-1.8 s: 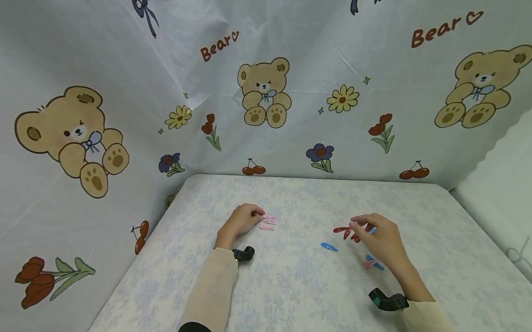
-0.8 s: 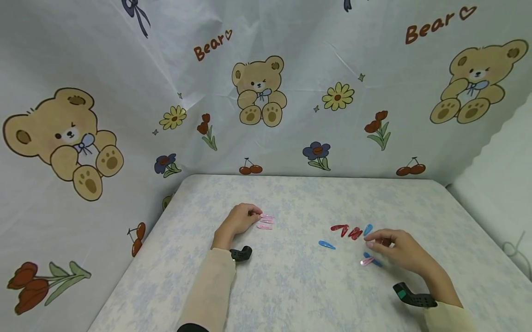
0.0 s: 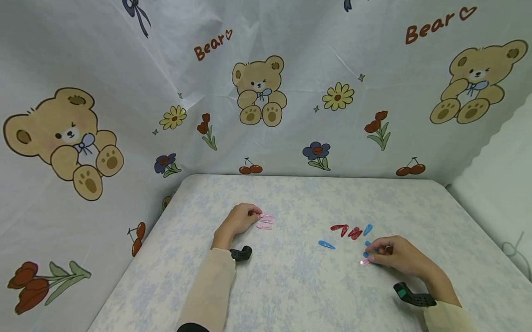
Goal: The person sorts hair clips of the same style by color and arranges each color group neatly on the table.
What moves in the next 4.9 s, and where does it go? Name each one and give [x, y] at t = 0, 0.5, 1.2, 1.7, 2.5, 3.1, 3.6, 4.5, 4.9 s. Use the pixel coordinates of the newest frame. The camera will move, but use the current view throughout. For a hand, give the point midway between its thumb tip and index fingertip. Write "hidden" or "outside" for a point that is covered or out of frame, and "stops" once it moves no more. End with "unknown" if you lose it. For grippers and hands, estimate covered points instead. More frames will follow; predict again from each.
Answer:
pink hair clip: [365, 262] [365, 261] [364, 261] [362, 260] [362, 253] [363, 245] [360, 240] [348, 226] [332, 221]
right hand: [372, 257] [372, 257] [373, 260] [373, 261] [372, 256] [373, 250] [369, 245] [359, 230] [344, 223]

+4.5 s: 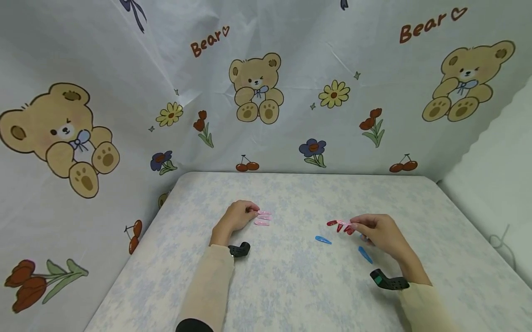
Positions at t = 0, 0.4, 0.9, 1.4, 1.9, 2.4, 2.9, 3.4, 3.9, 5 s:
pink hair clip: [344, 221] [329, 217] [313, 216] [297, 216] [282, 214] [271, 217] [264, 219] [262, 222] [261, 226] [261, 229]
right hand: [355, 225] [340, 218] [323, 219] [306, 218] [290, 218] [279, 219] [273, 220] [271, 223] [270, 226] [270, 229]

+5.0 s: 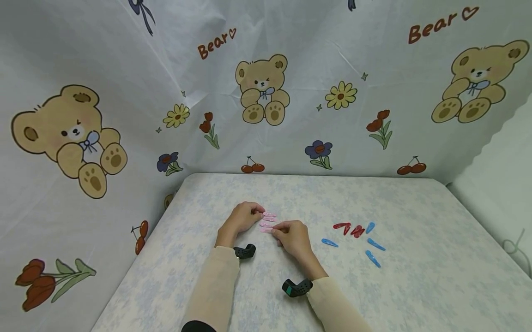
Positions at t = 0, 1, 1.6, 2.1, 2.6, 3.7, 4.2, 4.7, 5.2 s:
left hand: [267, 214] [267, 214] [267, 214] [268, 211] [274, 203] [310, 210] [325, 222] [334, 235] [336, 241]
right hand: [275, 231] [276, 230] [278, 229] [280, 221] [288, 212] [331, 212] [357, 220] [378, 233] [380, 252]

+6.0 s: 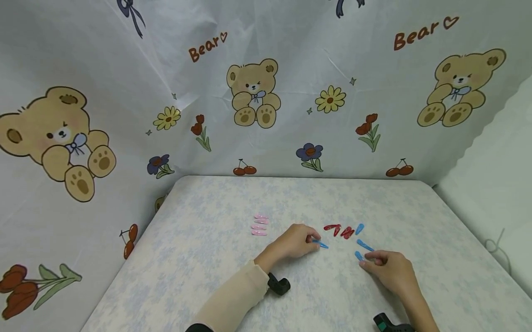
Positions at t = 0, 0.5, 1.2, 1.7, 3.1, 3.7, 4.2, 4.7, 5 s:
blue hair clip: [321, 244] [320, 245] [321, 246] [320, 245] [310, 226] [299, 212] [294, 201] [290, 197] [286, 197]
blue hair clip: [361, 258] [360, 259] [360, 260] [360, 260] [361, 240] [354, 228] [335, 216] [314, 211] [306, 212]
left hand: [325, 245] [323, 246] [322, 248] [321, 248] [310, 232] [301, 216] [294, 205] [289, 201] [285, 199]
right hand: [367, 261] [368, 265] [370, 267] [371, 268] [371, 247] [364, 234] [345, 221] [324, 216] [315, 216]

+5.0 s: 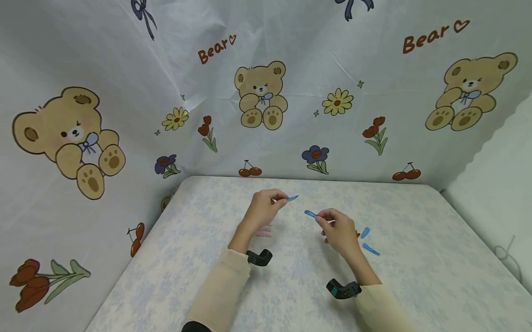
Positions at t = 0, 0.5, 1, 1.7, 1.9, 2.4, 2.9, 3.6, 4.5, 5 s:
blue hair clip: [292, 198] [287, 201] [285, 208] [284, 212] [283, 213] [281, 217] stops
blue hair clip: [312, 214] [299, 216] [289, 220] [280, 224] stops
left hand: [291, 201] [286, 202] [284, 208] [282, 212] [282, 213] [281, 216] stops
right hand: [321, 219] [308, 219] [298, 221] [289, 225] stops

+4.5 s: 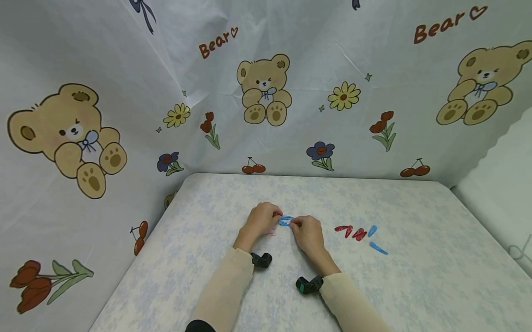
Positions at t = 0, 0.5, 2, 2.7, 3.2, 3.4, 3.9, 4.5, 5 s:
right hand: [294, 223] [294, 223] [295, 218] [307, 212] [328, 212] [336, 213] [356, 217] [375, 227] [383, 238]

